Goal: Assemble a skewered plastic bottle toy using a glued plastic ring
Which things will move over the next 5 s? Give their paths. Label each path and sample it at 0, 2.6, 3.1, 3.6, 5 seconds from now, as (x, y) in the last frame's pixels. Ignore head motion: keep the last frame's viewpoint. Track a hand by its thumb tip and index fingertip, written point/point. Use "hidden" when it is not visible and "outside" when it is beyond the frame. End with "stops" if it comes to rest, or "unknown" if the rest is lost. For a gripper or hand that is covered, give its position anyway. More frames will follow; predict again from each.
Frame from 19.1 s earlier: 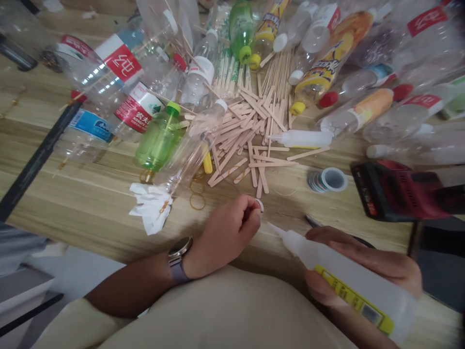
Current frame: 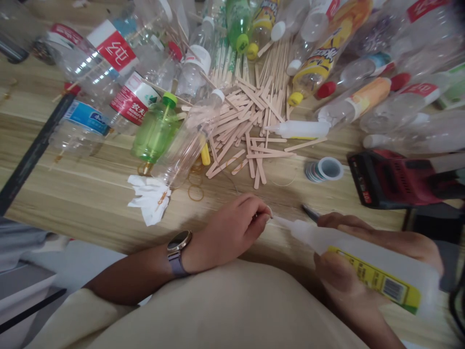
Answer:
large glue bottle with yellow label: (367, 265) hidden hidden (384, 265) hidden

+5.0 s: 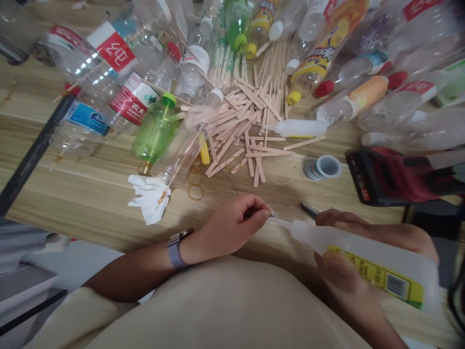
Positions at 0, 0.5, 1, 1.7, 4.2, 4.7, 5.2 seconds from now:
large glue bottle with yellow label: hidden (377, 261) (379, 249) (381, 232) hidden (394, 274) (399, 255)
small white plastic ring: (271, 212) (272, 215) (274, 219) (277, 223) (274, 218) (275, 221) (276, 223)
left hand: (269, 211)/(269, 220) (269, 212)/(267, 220) (272, 216)/(269, 225) (273, 221)/(271, 228) (276, 214)/(269, 223) (281, 216)/(271, 226) (284, 219)/(271, 229)

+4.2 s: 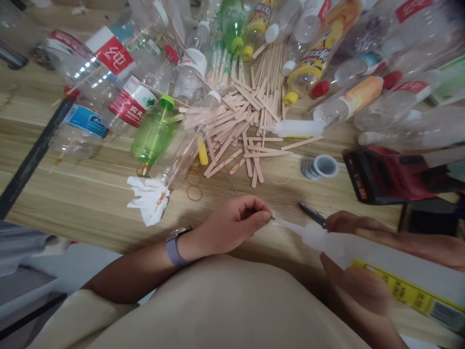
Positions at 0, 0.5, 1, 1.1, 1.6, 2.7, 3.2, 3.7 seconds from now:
large glue bottle with yellow label: hidden (389, 270) (391, 251) (398, 242) hidden (396, 135) (398, 158) (398, 158)
small white plastic ring: (272, 217) (273, 220) (274, 223) (274, 223) (272, 223) (277, 236) (278, 240) (277, 240)
left hand: (274, 214)/(268, 222) (279, 216)/(269, 225) (282, 218)/(270, 228) (282, 219)/(270, 228) (284, 217)/(268, 225) (292, 238)/(270, 235) (295, 248)/(270, 237) (291, 242)/(270, 236)

